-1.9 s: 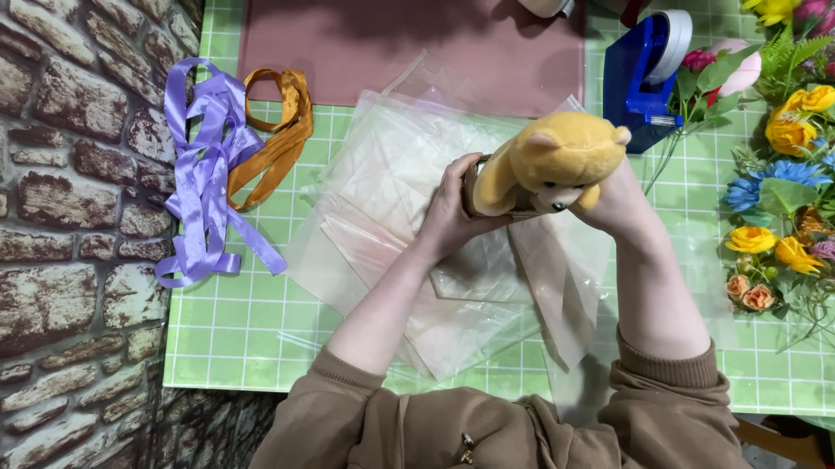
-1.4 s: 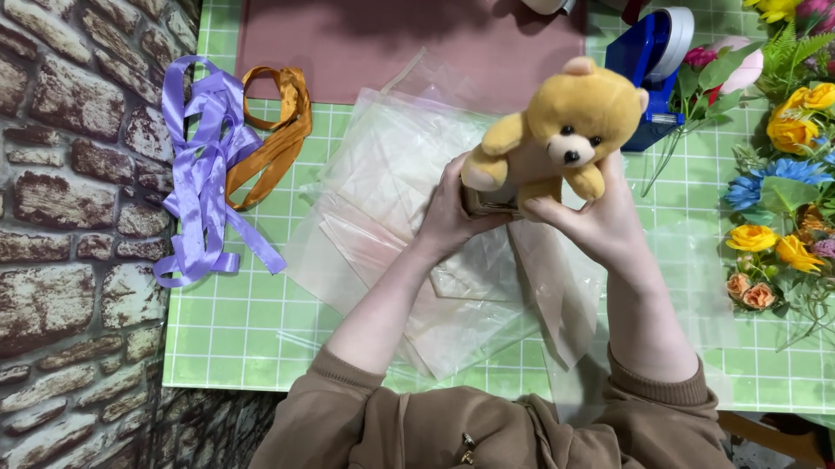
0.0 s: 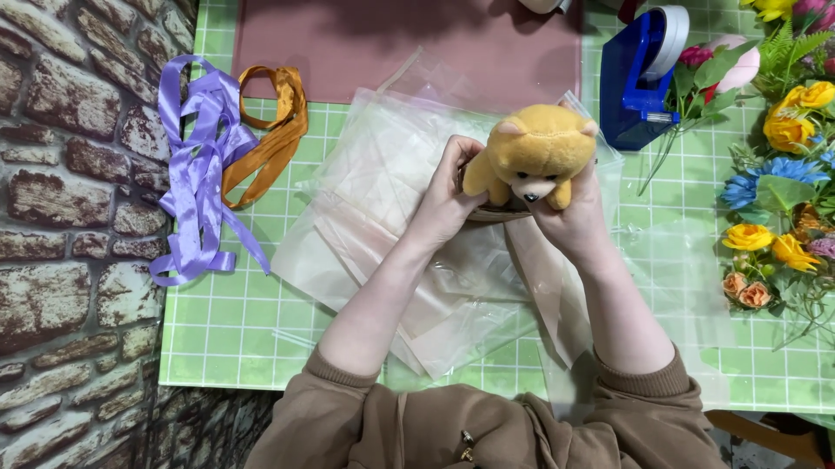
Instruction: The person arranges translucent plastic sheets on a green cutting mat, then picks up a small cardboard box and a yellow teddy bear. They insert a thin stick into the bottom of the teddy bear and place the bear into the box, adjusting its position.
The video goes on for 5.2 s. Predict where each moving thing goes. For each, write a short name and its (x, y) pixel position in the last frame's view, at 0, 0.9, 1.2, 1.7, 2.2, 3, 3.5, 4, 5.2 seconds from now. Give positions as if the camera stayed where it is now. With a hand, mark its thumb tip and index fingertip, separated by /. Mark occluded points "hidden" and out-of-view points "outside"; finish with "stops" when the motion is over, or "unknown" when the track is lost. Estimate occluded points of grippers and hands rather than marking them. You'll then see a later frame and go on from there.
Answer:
yellow teddy bear: (532, 159) (540, 150) (543, 159) (527, 168) (543, 173) (540, 175) (551, 161) (554, 163) (545, 166)
left hand: (486, 194)/(482, 154) (501, 180)/(486, 160) (511, 183)/(494, 159) (505, 185)/(496, 165) (512, 186)/(500, 154) (511, 193)/(501, 165) (498, 193)/(500, 150) (492, 197)/(504, 146) (487, 198)/(502, 146)
right hand: (527, 181)/(579, 125) (551, 197)/(568, 185) (544, 186)/(558, 192) (561, 193)/(570, 164) (538, 199)/(552, 170) (526, 212)/(539, 164) (531, 213)/(542, 170) (527, 218)/(533, 180) (535, 208)/(549, 159)

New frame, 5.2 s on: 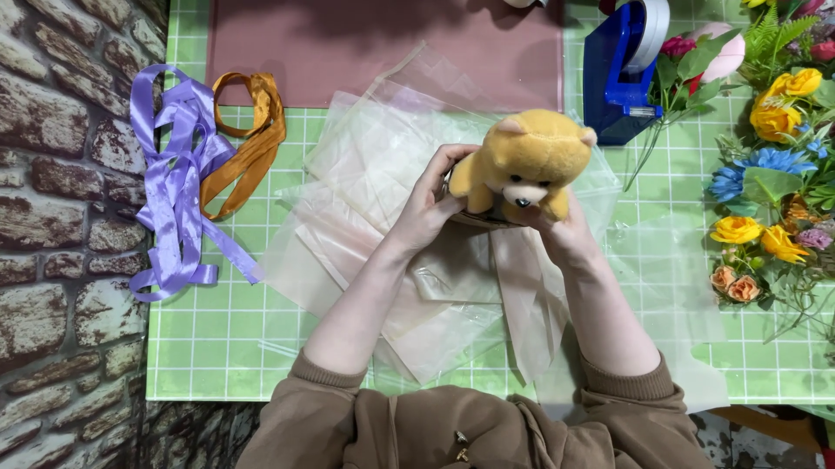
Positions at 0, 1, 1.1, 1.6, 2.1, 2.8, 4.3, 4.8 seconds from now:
yellow teddy bear: (524, 165) (527, 173) (530, 171) (531, 177) (532, 172) (531, 166) (533, 149) (379, 79)
small brown cardboard box: (488, 219) (488, 224) (489, 224) (484, 219) (485, 219) (491, 224) (495, 211) (418, 164)
folded translucent plastic sheet: (532, 270) (532, 270) (532, 270) (532, 270) (532, 270) (532, 270) (532, 270) (543, 234)
left hand: (466, 200)/(479, 147) (481, 189)/(488, 146) (476, 196)/(488, 152) (461, 203)/(488, 159) (473, 198)/(489, 162) (478, 196)/(484, 168) (502, 230)/(476, 149) (409, 171)/(343, 99)
right hand: (517, 208)/(530, 157) (507, 235)/(519, 171) (511, 233)/(512, 168) (562, 184)/(493, 157) (593, 168)/(524, 136) (525, 239)/(525, 185) (522, 220)/(541, 195) (502, 224)/(516, 170)

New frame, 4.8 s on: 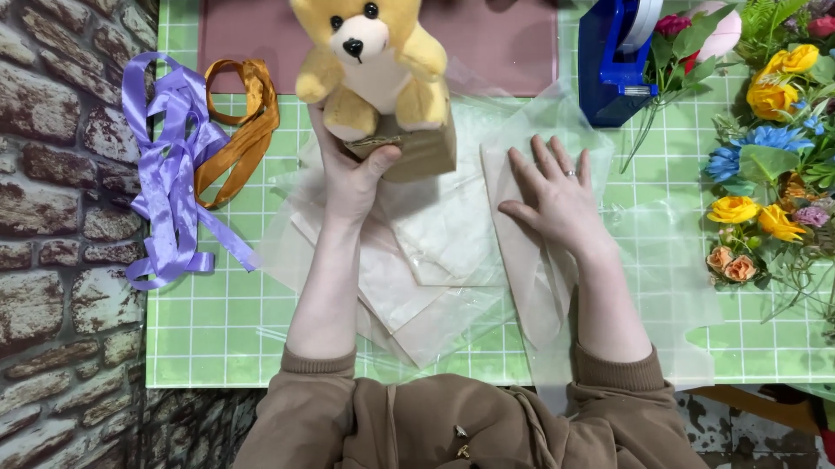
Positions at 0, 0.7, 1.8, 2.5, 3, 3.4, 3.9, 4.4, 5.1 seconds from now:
yellow teddy bear: (369, 59) (395, 64) (396, 70) (403, 65) (401, 63) (400, 64) (396, 58) (396, 59) (284, 26)
small brown cardboard box: (411, 146) (402, 140) (383, 147) (408, 150) (407, 148) (407, 141) (404, 141) (405, 141) (350, 109)
folded translucent plastic sheet: (538, 215) (522, 201) (508, 202) (508, 202) (508, 202) (508, 202) (508, 202) (516, 207) (576, 148)
left hand: (402, 152)/(334, 81) (408, 151)/(342, 90) (409, 153)/(351, 87) (416, 152)/(354, 91) (422, 154)/(354, 91) (426, 155)/(365, 94) (422, 151)/(366, 97) (423, 152)/(370, 98) (344, 124)/(285, 83)
right hand: (498, 209)/(511, 153) (490, 206)/(499, 158) (365, 161)/(371, 144) (447, 148)/(427, 119) (508, 160)/(507, 129) (537, 197)/(553, 164) (535, 183)/(567, 155) (574, 187)/(586, 190) (637, 166)/(637, 168)

